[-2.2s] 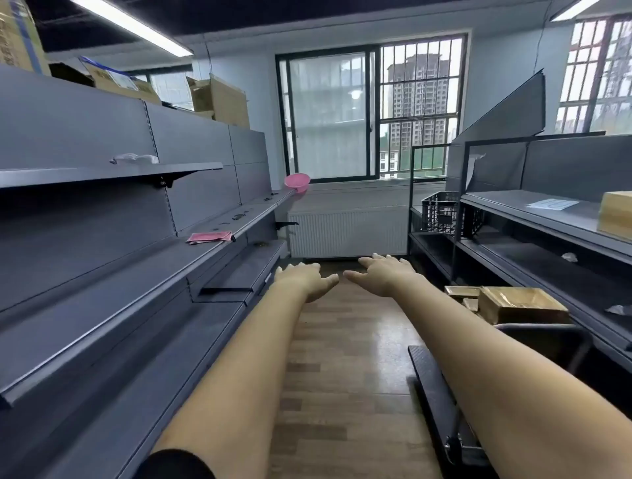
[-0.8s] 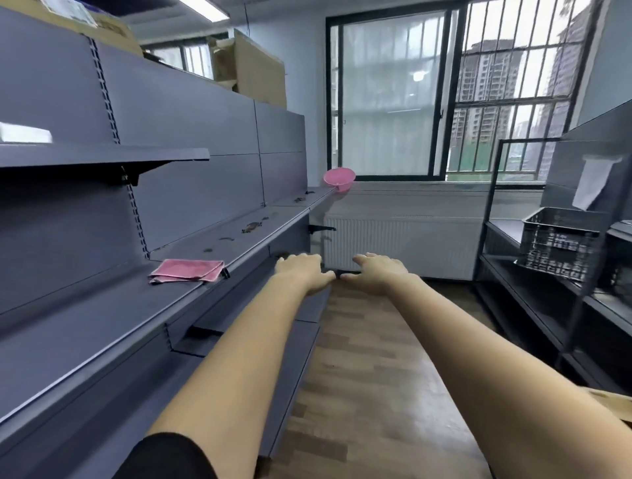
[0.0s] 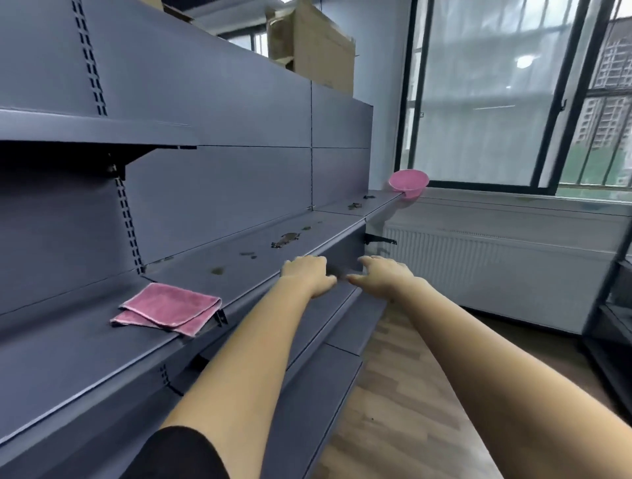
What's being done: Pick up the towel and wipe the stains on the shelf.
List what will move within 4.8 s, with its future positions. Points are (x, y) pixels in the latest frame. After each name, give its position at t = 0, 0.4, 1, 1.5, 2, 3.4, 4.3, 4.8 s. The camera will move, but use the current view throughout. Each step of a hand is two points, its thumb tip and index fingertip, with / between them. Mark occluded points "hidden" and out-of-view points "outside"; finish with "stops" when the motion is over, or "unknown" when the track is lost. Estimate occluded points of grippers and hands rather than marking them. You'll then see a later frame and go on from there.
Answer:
pink towel: (170, 307) (170, 307) (179, 312) (174, 300) (224, 265) (250, 251) (231, 259) (263, 252)
left hand: (331, 275)/(320, 265) (273, 268)/(259, 263) (167, 286)/(158, 280) (143, 296)/(132, 294) (194, 278)/(183, 279) (202, 268)/(190, 274) (195, 261)/(183, 265) (204, 262)/(193, 266)
right hand: (347, 274)/(359, 262) (285, 267)/(290, 255) (181, 294)/(182, 279) (157, 311)/(150, 304) (220, 268)/(210, 266) (255, 259)/(244, 253) (233, 265)/(226, 258) (254, 244)/(256, 247)

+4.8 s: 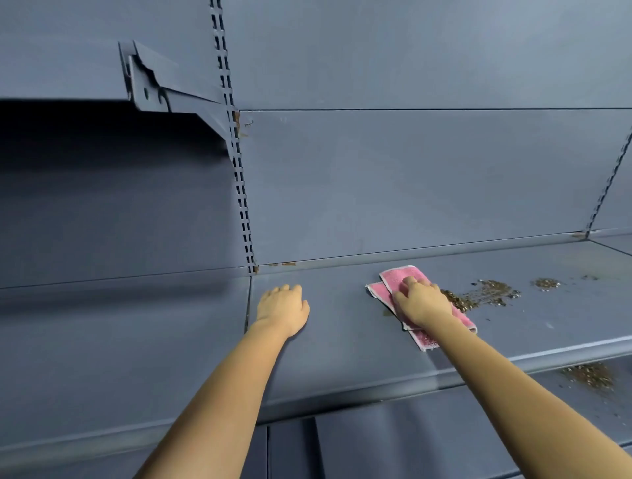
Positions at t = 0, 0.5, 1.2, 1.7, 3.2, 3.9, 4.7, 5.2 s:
pink towel: (419, 303) (416, 302) (333, 305) (370, 301) (373, 309) (376, 316) (375, 272) (358, 317)
left hand: (302, 295)/(292, 292) (285, 301)/(279, 294) (263, 303)/(259, 293) (280, 306)/(277, 295) (327, 314)/(329, 308) (375, 322)/(357, 314) (352, 267)/(358, 253) (341, 303)/(346, 305)
right hand: (399, 289)/(406, 291) (399, 293)/(409, 288) (336, 318)/(323, 315) (369, 312)/(358, 302) (363, 303)/(375, 318) (389, 318)/(375, 302) (395, 264)/(385, 254) (365, 300)/(370, 293)

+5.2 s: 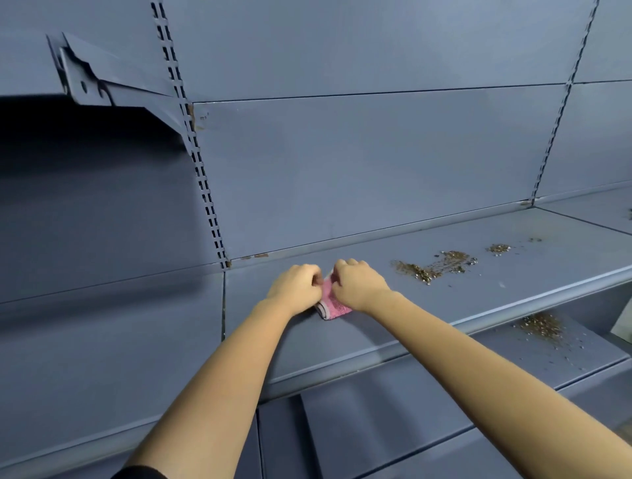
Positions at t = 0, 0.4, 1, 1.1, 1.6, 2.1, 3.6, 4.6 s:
pink towel: (332, 298) (341, 293) (373, 279) (373, 278) (306, 294) (418, 263) (375, 291) (328, 272)
left hand: (314, 286)/(319, 288) (287, 287)/(289, 282) (287, 287)/(288, 283) (283, 289)/(285, 285) (267, 288)/(268, 283) (292, 286)/(294, 283) (292, 280)/(290, 279) (294, 272)/(291, 271)
right hand: (336, 281)/(341, 274) (338, 303)/(324, 286) (345, 289)/(353, 271) (351, 285)/(355, 270) (297, 312)/(283, 294) (426, 278)/(418, 280) (371, 306)/(356, 298) (339, 284)/(320, 280)

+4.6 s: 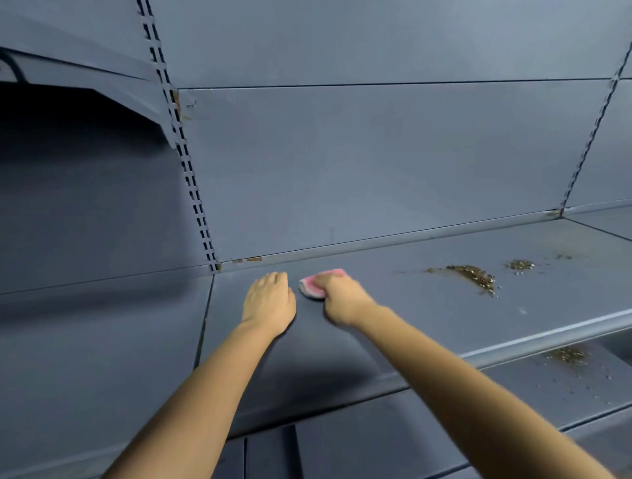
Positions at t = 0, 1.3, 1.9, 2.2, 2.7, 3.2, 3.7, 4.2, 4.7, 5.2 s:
pink towel: (324, 283) (375, 263) (307, 269) (404, 262) (370, 292) (437, 276) (350, 316) (440, 281) (435, 295) (490, 270)
left hand: (285, 282)/(282, 279) (291, 288)/(285, 268) (287, 292)/(286, 272) (290, 292)/(288, 276) (329, 283)/(325, 280) (344, 286)/(339, 279) (303, 277)/(296, 277) (356, 278)/(358, 287) (376, 277)/(370, 283) (397, 271)/(393, 276)
right hand: (334, 298)/(315, 291) (378, 276)/(366, 274) (297, 280)/(281, 284) (410, 276)/(397, 275) (367, 307)/(353, 318) (453, 294)/(435, 292) (349, 339)/(327, 324) (460, 296)/(439, 301) (450, 309)/(419, 307) (511, 282)/(481, 274)

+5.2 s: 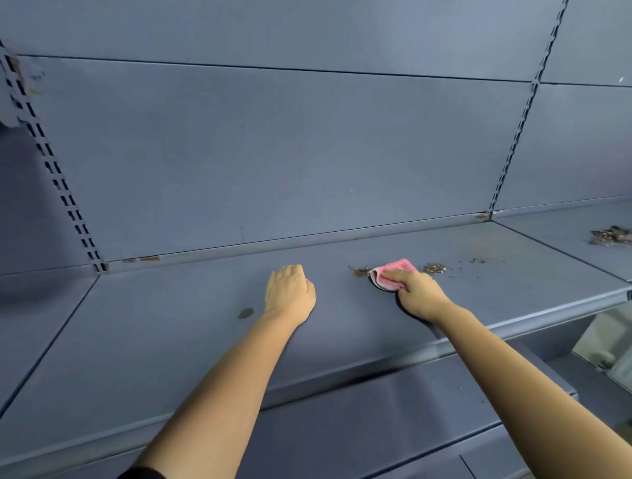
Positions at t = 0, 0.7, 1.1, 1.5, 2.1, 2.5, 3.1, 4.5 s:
pink towel: (393, 275) (335, 273) (388, 259) (332, 272) (346, 254) (363, 258) (330, 261) (382, 286)
left hand: (297, 274)/(297, 279) (296, 274)/(293, 264) (296, 276)/(294, 267) (296, 278)/(296, 277) (300, 277)/(298, 277) (296, 278)/(295, 277) (296, 280)/(295, 274) (321, 269)/(320, 265)
right hand: (410, 287)/(387, 278) (342, 289)/(326, 288) (394, 271)/(381, 274) (325, 284)/(311, 281) (356, 261)/(339, 251) (354, 268)/(342, 263) (336, 276)/(323, 269) (399, 304)/(370, 307)

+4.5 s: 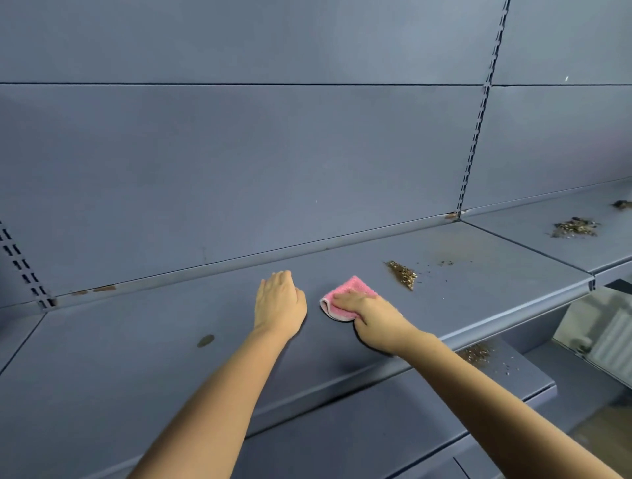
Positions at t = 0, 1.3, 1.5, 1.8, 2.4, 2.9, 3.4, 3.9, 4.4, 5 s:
pink towel: (349, 298) (387, 263) (373, 258) (344, 275) (339, 268) (396, 257) (366, 285) (420, 269) (382, 275) (379, 276)
left hand: (286, 286)/(286, 281) (296, 290)/(295, 286) (296, 291)/(295, 290) (296, 291)/(295, 287) (293, 290)/(292, 290) (293, 290)/(288, 286) (329, 279)/(318, 284) (324, 280)/(320, 285) (324, 280)/(321, 284) (330, 279)/(325, 279)
right hand: (365, 316)/(337, 322) (400, 278)/(390, 272) (379, 262)/(358, 255) (345, 285)/(324, 279) (354, 278)/(338, 284) (391, 268)/(376, 263) (373, 303)/(359, 301) (436, 283)/(417, 277) (402, 289)/(378, 284) (399, 282)/(370, 286)

